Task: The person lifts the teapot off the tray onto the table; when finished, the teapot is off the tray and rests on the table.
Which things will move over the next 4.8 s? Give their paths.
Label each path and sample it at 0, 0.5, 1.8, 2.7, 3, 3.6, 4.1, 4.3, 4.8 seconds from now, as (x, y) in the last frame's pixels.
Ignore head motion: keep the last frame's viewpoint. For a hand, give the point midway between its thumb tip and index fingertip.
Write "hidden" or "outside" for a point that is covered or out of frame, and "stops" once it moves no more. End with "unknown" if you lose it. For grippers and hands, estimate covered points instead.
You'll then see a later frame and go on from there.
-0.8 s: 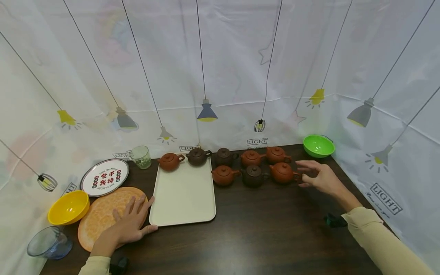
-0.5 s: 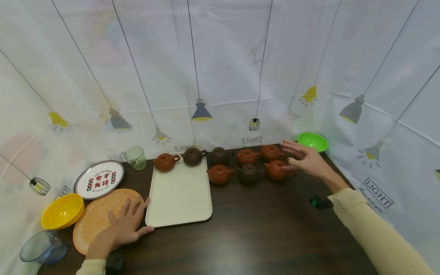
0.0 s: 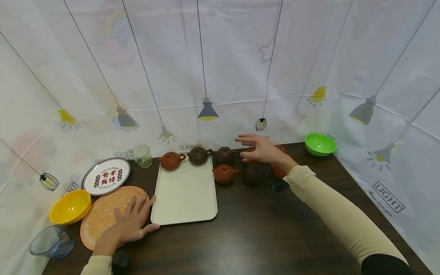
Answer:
dark brown clay teapot: (198, 156) (198, 156) (197, 157) (200, 159) (214, 175) (227, 192) (227, 196) stops
right hand: (246, 147) (215, 147) (216, 156) (218, 154) (232, 168) (245, 185) stops

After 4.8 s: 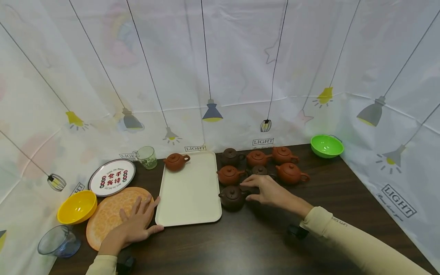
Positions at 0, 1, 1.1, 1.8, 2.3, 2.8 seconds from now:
reddish-brown clay teapot: (175, 162) (175, 162) (175, 162) (175, 162) (175, 163) (184, 159)
right hand: (250, 189) (198, 158) (195, 157) (191, 156) (191, 157) (202, 154)

